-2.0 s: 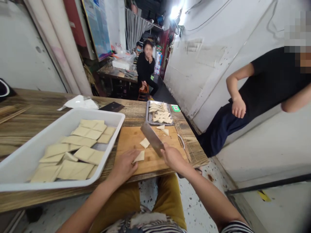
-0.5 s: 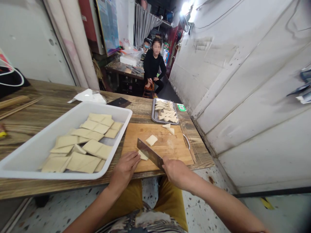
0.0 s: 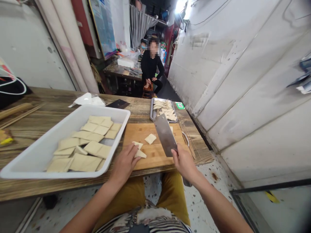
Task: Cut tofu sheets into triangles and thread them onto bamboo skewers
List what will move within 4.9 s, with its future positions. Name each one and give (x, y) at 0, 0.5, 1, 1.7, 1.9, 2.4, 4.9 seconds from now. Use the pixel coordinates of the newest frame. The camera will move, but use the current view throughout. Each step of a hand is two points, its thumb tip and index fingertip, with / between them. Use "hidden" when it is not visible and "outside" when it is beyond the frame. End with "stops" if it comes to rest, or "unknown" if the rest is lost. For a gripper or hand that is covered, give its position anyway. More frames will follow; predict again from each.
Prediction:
steel cleaver: (166, 136) (176, 148) (178, 151) (178, 154) (174, 153) (163, 147) (184, 151)
small tofu square: (139, 150) (159, 152) (162, 151) (177, 142) stops
small tofu square: (151, 138) (151, 138) (151, 138) (151, 143) (154, 147) (153, 147) (164, 136)
left hand: (140, 156)/(139, 147) (147, 156)/(146, 147) (147, 155)/(148, 151) (152, 148)/(151, 140) (152, 153)/(148, 140) (151, 152)/(149, 142) (153, 136)/(158, 133)
right hand: (172, 152)/(172, 152) (183, 162)/(183, 165) (185, 165)/(184, 168) (187, 169)/(185, 172) (183, 168)/(181, 170) (176, 157)/(176, 157) (187, 165)/(185, 167)

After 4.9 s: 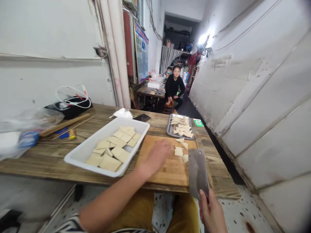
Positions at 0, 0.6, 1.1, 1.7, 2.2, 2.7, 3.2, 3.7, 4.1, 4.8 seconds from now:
steel cleaver: (198, 173) (186, 171) (200, 179) (186, 171) (203, 168) (209, 179) (204, 178) (186, 172) (175, 169) (171, 164)
rectangular tofu sheet: (120, 154) (122, 156) (123, 147) (169, 162) (166, 166) stops
left hand: (167, 149)/(171, 147) (115, 156)/(127, 151) (118, 145)/(120, 143) (169, 164)/(169, 164) (180, 155)/(173, 152) (181, 156)/(178, 150) (147, 143)/(148, 137) (131, 153)/(132, 148) (161, 173)/(161, 164) (163, 172)/(163, 166)
right hand: (200, 190)/(199, 193) (189, 191)/(189, 191) (202, 197)/(201, 203) (195, 191)/(194, 195) (211, 188)/(209, 191) (217, 200)/(213, 201) (209, 200)/(208, 201) (195, 192)/(193, 195) (188, 187)/(188, 190) (183, 183)/(183, 182)

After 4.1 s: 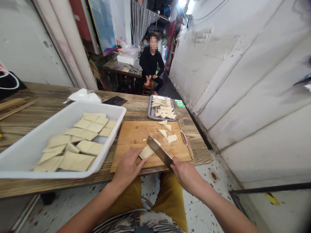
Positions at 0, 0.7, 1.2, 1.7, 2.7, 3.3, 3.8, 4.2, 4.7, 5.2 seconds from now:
steel cleaver: (160, 152) (156, 148) (155, 149) (149, 152) (149, 153) (145, 149) (169, 141) (180, 143) (163, 147) (156, 148)
rectangular tofu sheet: (148, 150) (149, 150) (143, 154) (143, 154) (142, 154) (141, 154) (147, 140) (151, 130) stops
small tofu square: hidden (158, 141) (158, 141) (158, 141) (158, 141) (158, 141) (158, 141) (161, 141) (150, 150) (149, 149)
left hand: (146, 159)/(145, 150) (148, 157)/(147, 151) (137, 161)/(140, 153) (134, 164)/(140, 157) (134, 164)/(140, 157) (136, 163)/(140, 158) (146, 144)/(145, 144) (161, 139)/(156, 137) (146, 155)/(148, 146) (143, 160)/(148, 153)
right hand: (174, 165)/(174, 167) (169, 163)/(168, 162) (169, 162)/(169, 163) (164, 166)/(165, 168) (164, 166)/(164, 167) (159, 165)/(160, 164) (178, 157)/(178, 158) (188, 159)/(187, 161) (175, 162)/(176, 163) (171, 161)/(172, 162)

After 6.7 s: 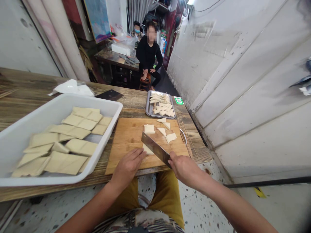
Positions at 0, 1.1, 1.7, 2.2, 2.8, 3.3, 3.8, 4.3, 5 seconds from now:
steel cleaver: (156, 149) (165, 139) (187, 144) (166, 147) (166, 148) (172, 142) (155, 149) (149, 145) (148, 146)
small tofu square: (148, 150) (148, 146) (166, 131) hidden hidden hidden (163, 131) stops
rectangular tofu sheet: (70, 131) (70, 131) (70, 131) (74, 129) (73, 130) (147, 144) (148, 151) (147, 151) (140, 150)
left hand: (142, 159)/(147, 153) (144, 156)/(148, 151) (164, 136)/(165, 137) (91, 126)/(85, 126) (85, 126)/(82, 124) (137, 151)/(143, 145) (139, 163)/(147, 155) (136, 163)/(145, 154) (137, 156)/(141, 152)
right hand: (171, 161)/(171, 161) (175, 156)/(175, 156) (193, 160)/(192, 163) (172, 160)/(170, 162) (171, 162)/(169, 162) (177, 156)/(176, 160) (170, 161)/(171, 160) (163, 158)/(163, 156) (163, 157)/(164, 157)

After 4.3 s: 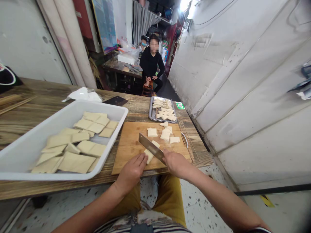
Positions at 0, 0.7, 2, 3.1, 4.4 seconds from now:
steel cleaver: (152, 148) (151, 149) (148, 151) (175, 143) (155, 153)
rectangular tofu sheet: (150, 153) (143, 153) (142, 153) (153, 129) (153, 129)
small tofu square: (155, 144) (155, 144) (155, 144) (161, 145) (148, 154)
left hand: (140, 165)/(148, 157) (140, 158)/(144, 155) (138, 162)/(143, 156) (161, 150)/(160, 144) (139, 164)/(146, 157)
right hand: (165, 160)/(166, 158) (165, 159)/(166, 159) (161, 164)/(160, 162) (183, 157)/(183, 160) (170, 164)/(171, 164)

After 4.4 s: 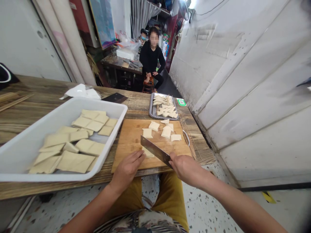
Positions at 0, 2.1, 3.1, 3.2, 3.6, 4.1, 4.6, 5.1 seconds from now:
steel cleaver: (155, 151) (169, 147) (170, 152) (170, 151) (171, 148) (146, 148) (141, 149) (145, 145)
small tofu square: (148, 152) hidden hidden hidden (160, 136) stops
rectangular tofu sheet: (78, 135) (78, 133) (73, 117) (87, 118) (134, 136) (135, 150) (134, 149) (142, 158)
left hand: (139, 162)/(147, 155) (77, 137)/(78, 136) (69, 119)/(67, 122) (84, 125)/(81, 126) (137, 144)/(133, 147) (131, 164)/(134, 157) (132, 162)/(134, 156) (132, 166)/(142, 162)
right hand: (172, 162)/(173, 162) (175, 160)/(176, 164) (177, 164)/(177, 167) (177, 163)/(176, 167) (178, 161)/(177, 165) (162, 159)/(162, 159) (156, 159)/(157, 158) (161, 156)/(162, 155)

